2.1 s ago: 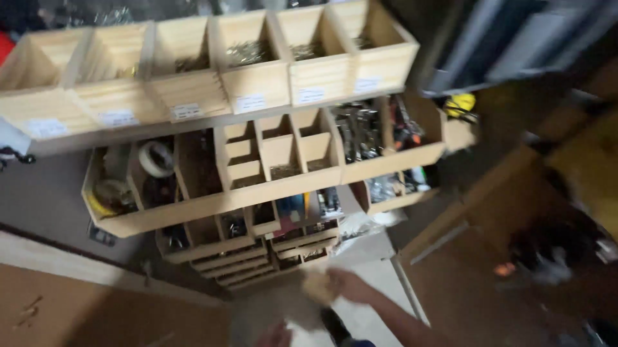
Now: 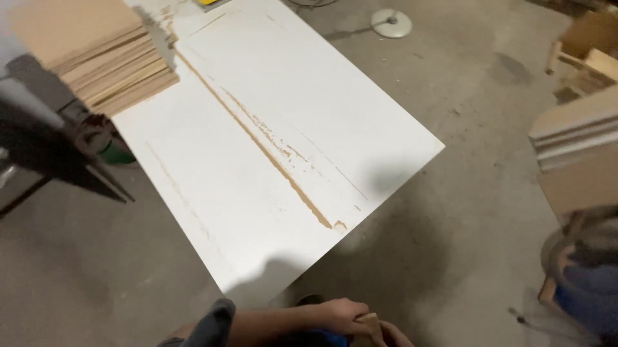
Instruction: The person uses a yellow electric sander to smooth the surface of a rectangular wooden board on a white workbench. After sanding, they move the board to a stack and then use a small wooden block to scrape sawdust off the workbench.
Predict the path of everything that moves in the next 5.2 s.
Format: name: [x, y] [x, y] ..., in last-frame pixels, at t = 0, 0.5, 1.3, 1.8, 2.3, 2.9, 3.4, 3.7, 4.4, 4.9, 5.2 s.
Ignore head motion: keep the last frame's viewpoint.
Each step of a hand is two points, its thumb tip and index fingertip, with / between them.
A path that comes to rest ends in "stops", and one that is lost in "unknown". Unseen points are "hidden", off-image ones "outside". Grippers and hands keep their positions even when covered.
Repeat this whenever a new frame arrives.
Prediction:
small wooden block: [369, 329] [458, 214] [373, 208] [322, 162] [394, 207] [340, 231] [288, 155] [301, 172] [302, 154] [347, 151] [296, 150]
left hand: [375, 330]/[359, 324] [470, 221]/[455, 220] [372, 211]/[368, 222] [322, 161]/[314, 174] [395, 206]/[396, 227] [335, 231]/[342, 247] [283, 153]/[284, 160] [296, 167]/[291, 192] [297, 153]/[295, 169] [348, 154]/[348, 167] [296, 153]/[297, 164]
right hand: [374, 332]/[371, 322] [454, 216]/[453, 217] [471, 124]/[466, 125] [423, 102]/[423, 105] [345, 75]/[347, 78] [311, 76]/[320, 74] [314, 75]/[322, 72] [315, 74]/[322, 73] [316, 76]/[321, 74] [313, 76]/[318, 73] [272, 60]/[276, 55]

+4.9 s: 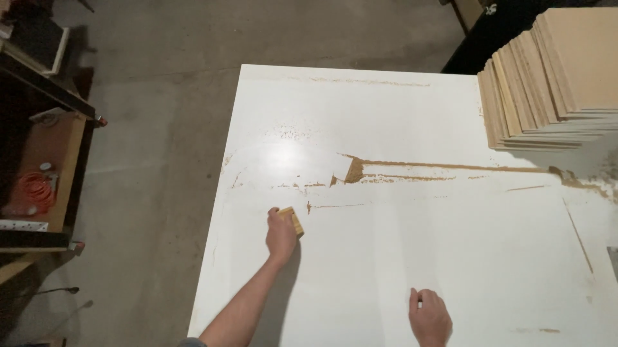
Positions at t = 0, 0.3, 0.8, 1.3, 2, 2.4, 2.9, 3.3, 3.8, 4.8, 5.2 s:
small wooden block: [291, 222] [335, 184] [412, 170] [353, 153] [373, 173] [403, 180] [451, 234] [574, 194] outside [562, 170] [518, 180]
left hand: [284, 213]/[278, 210] [329, 175]/[322, 175] [411, 159]/[404, 163] [360, 142]/[350, 144] [372, 161]/[364, 163] [400, 167]/[398, 173] [455, 233]/[448, 225] [481, 225]/[457, 209] [458, 240]/[441, 215] [462, 240]/[443, 217] [467, 236]/[443, 216]
right hand: [414, 292]/[418, 305] [474, 263]/[479, 276] [470, 262]/[478, 275] [467, 261]/[476, 274] [467, 261]/[477, 273] [467, 261]/[476, 273] [471, 256]/[486, 234] [576, 200]/[564, 197] outside [560, 173]/[557, 181] [514, 182]/[516, 164]

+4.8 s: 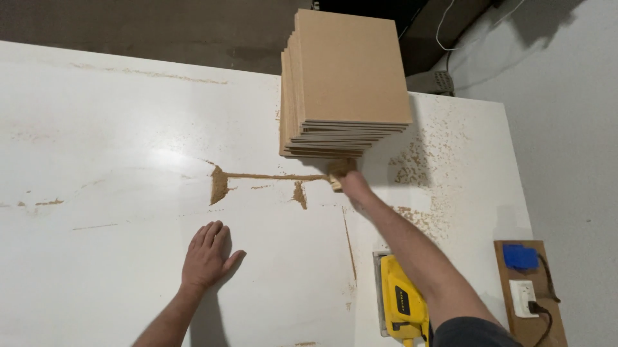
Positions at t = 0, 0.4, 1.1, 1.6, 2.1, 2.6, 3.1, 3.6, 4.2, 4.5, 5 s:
small wooden block: [339, 176] [274, 190] [241, 187] [251, 172] [218, 152] [222, 221] [230, 225] [229, 228] [240, 240] [222, 161] [213, 284]
left hand: [241, 253]/[225, 228] [241, 249]/[227, 227] [194, 267]/[180, 242] [190, 266]/[177, 242] [192, 270]/[171, 245] [191, 264]/[181, 243] [178, 295]/[170, 274] [165, 321]/[151, 298] stops
right hand: [336, 180]/[336, 187] [263, 193]/[278, 172] [238, 188]/[255, 178] [249, 171]/[260, 155] [221, 148]/[211, 138] [223, 222]/[212, 210] [226, 247]/[216, 231] [227, 234]/[225, 214] [240, 242]/[242, 220] [222, 159]/[222, 144] [211, 285]/[205, 268]

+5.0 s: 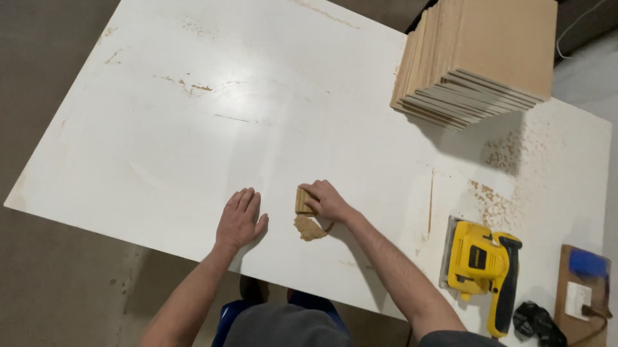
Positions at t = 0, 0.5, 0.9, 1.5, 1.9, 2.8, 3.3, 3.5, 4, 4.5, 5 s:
small wooden block: [305, 200] [333, 215] [355, 225] [544, 245] [490, 197] [469, 198] [439, 212] [434, 223] [417, 207] [348, 206] [409, 274]
left hand: [266, 214]/[258, 195] [253, 237]/[246, 214] [251, 253]/[243, 218] [234, 232]/[234, 224] [246, 271]/[230, 218] [263, 268]/[243, 217] [270, 269]/[250, 218] stops
right hand: [305, 200]/[301, 186] [334, 215]/[342, 204] [365, 223]/[363, 217] [552, 246]/[570, 243] [493, 198]/[494, 184] [474, 199]/[466, 187] [448, 214]/[433, 204] [438, 224]/[436, 212] [418, 208]/[426, 198] [351, 206]/[347, 190] [413, 278]/[422, 261]

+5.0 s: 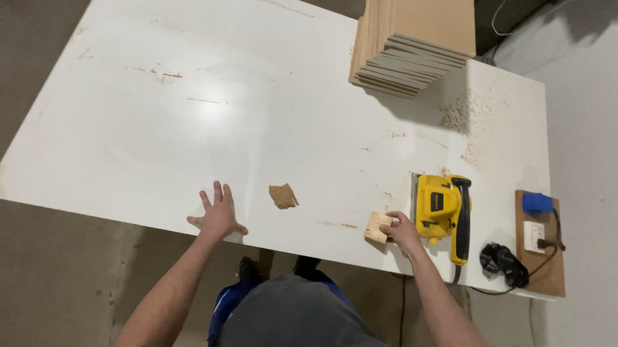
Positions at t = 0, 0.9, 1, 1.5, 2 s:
small wooden block: [379, 227] [395, 207] [388, 195] [295, 190] [318, 200]
right hand: [381, 229]/[389, 215] [397, 204]/[409, 200] [386, 192]/[398, 183] [295, 188]/[294, 172] [321, 197]/[326, 187]

